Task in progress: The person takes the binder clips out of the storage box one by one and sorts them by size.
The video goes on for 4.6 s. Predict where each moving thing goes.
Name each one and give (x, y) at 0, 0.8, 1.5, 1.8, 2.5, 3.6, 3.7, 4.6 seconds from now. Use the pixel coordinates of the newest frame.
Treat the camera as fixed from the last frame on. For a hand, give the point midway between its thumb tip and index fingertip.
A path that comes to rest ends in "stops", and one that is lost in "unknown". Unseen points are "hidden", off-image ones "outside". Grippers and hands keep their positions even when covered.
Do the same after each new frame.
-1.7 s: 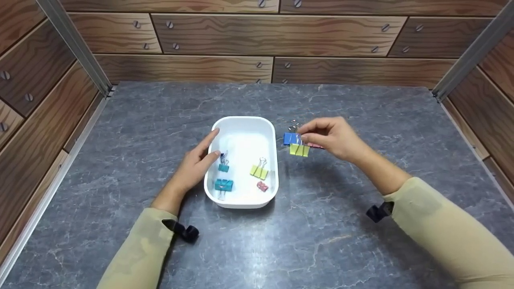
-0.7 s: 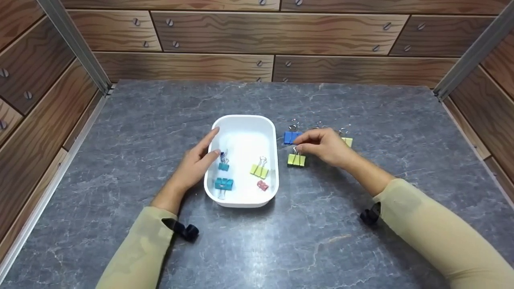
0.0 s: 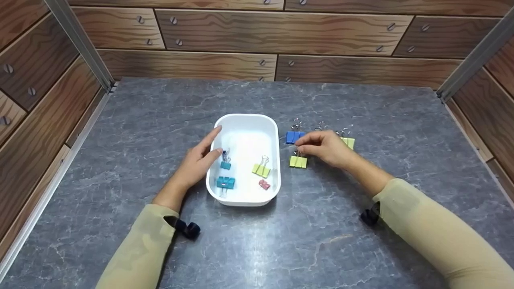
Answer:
medium teal binder clip: (226, 183) (226, 183) (226, 183) (226, 183) (224, 184) (230, 183) (231, 180) (250, 162)
right hand: (303, 152) (291, 144) (240, 177) (234, 183) (231, 189) (234, 185) (234, 182) (260, 159)

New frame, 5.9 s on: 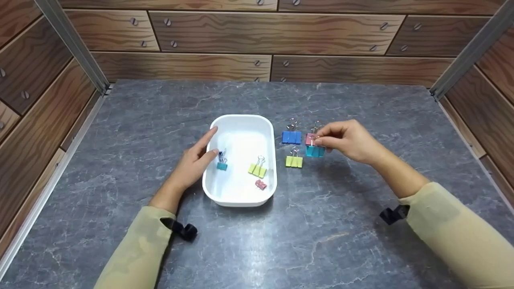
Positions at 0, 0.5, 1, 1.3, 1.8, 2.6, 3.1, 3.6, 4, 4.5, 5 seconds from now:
medium teal binder clip: (315, 150) (320, 159) (319, 163) (318, 164) (317, 165) (318, 166) (314, 167) stops
right hand: (320, 146) (327, 155) (325, 158) (324, 159) (323, 159) (325, 157) (329, 142) (296, 137) (271, 143) (265, 153) (264, 159)

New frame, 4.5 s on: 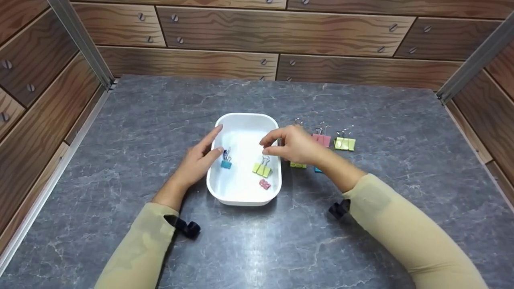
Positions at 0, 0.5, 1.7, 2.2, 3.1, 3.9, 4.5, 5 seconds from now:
medium yellow binder clip: (262, 170) (262, 170) (261, 170) (260, 171) (260, 155) (284, 149) (323, 155) (344, 161)
right hand: (269, 153) (269, 159) (269, 163) (268, 163) (268, 147) (292, 140) (330, 145) (350, 152)

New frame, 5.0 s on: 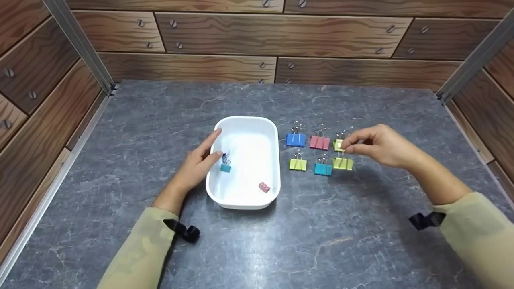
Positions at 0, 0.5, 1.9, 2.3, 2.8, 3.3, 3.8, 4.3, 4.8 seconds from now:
medium yellow binder clip: (343, 163) (349, 170) stops
right hand: (349, 154) (354, 160) (354, 162) (352, 148) (289, 148) (244, 151) (237, 155) (237, 162) (236, 166)

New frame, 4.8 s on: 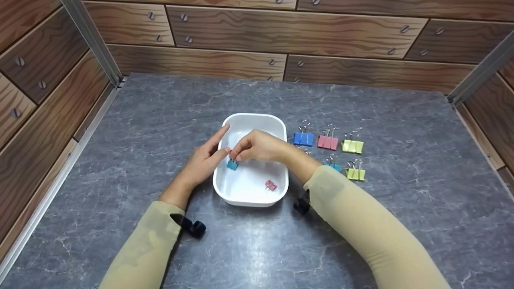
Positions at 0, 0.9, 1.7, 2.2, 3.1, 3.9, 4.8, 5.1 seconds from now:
small teal binder clip: (232, 165) (251, 150) (295, 156) (309, 171) (310, 186) (308, 190) stops
right hand: (243, 163) (262, 148) (306, 154) (319, 169) (318, 184) (314, 187) (317, 173) (304, 161)

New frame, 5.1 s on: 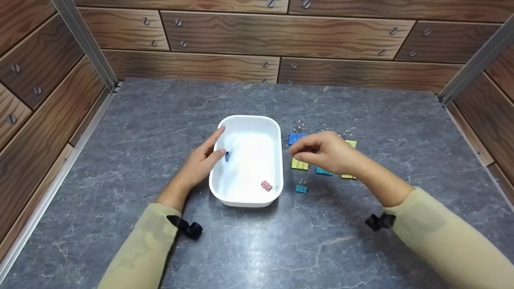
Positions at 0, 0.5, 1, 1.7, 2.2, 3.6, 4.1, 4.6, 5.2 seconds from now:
small blue binder clip: (227, 156) (227, 156) (227, 156) (227, 156) (227, 156) (232, 143) (255, 139) (293, 152) (323, 173)
right hand: (298, 161) (267, 148) (250, 145) (244, 145) (240, 151) (244, 142) (264, 135) (298, 147) (326, 167)

